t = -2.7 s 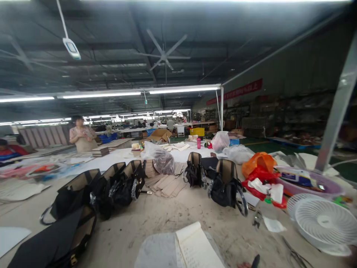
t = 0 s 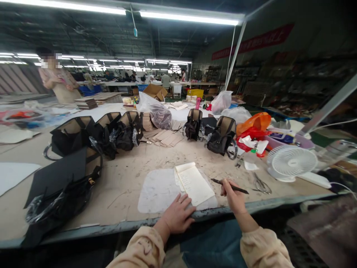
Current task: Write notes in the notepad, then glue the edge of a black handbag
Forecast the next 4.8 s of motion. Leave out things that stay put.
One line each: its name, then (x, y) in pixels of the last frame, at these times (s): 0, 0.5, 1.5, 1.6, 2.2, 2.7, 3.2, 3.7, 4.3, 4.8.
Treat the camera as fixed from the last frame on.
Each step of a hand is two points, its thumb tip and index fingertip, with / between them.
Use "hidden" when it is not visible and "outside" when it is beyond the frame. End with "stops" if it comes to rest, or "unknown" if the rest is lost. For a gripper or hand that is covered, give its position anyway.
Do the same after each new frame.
black pen: (230, 186) (202, 188) (206, 188) (206, 189) (208, 188) (206, 189) (205, 190) stops
left hand: (194, 222)/(196, 209) (190, 214)/(194, 204) (194, 221)/(195, 204) stops
right hand: (223, 180)/(219, 182) (194, 186)/(192, 188) (196, 186)/(196, 187) (196, 186)/(195, 187) (196, 185)/(197, 186) (195, 186)/(195, 187) (194, 188)/(195, 192) stops

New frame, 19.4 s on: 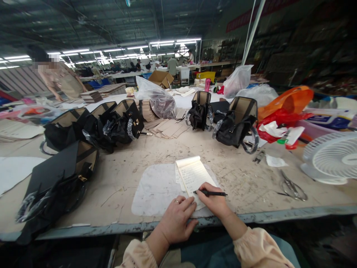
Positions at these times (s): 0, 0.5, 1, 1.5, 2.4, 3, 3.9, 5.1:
black pen: (210, 193) (211, 193) (212, 193) (211, 193) (217, 191) stops
left hand: (196, 223)/(198, 206) (196, 223)/(198, 207) (196, 223)/(198, 207) (195, 222)/(198, 206) (196, 226)/(199, 208) (195, 224)/(201, 211) (193, 215)/(196, 204) (196, 222)/(198, 207)
right hand: (199, 191)/(200, 195) (199, 190)/(201, 195) (200, 190)/(202, 195) (200, 190)/(201, 194) (204, 188)/(206, 192) (206, 184)/(207, 189) (208, 182)/(206, 186) (203, 187)/(205, 191)

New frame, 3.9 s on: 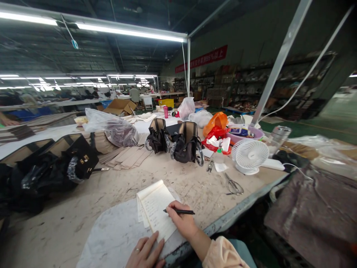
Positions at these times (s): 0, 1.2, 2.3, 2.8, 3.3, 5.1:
left hand: (161, 257)/(163, 241) (162, 267)/(164, 244) stops
right hand: (169, 208)/(168, 213) (166, 216)/(169, 219) (166, 215)/(167, 220) (166, 218)/(167, 221) (166, 218)/(166, 221) (169, 209)/(167, 209)

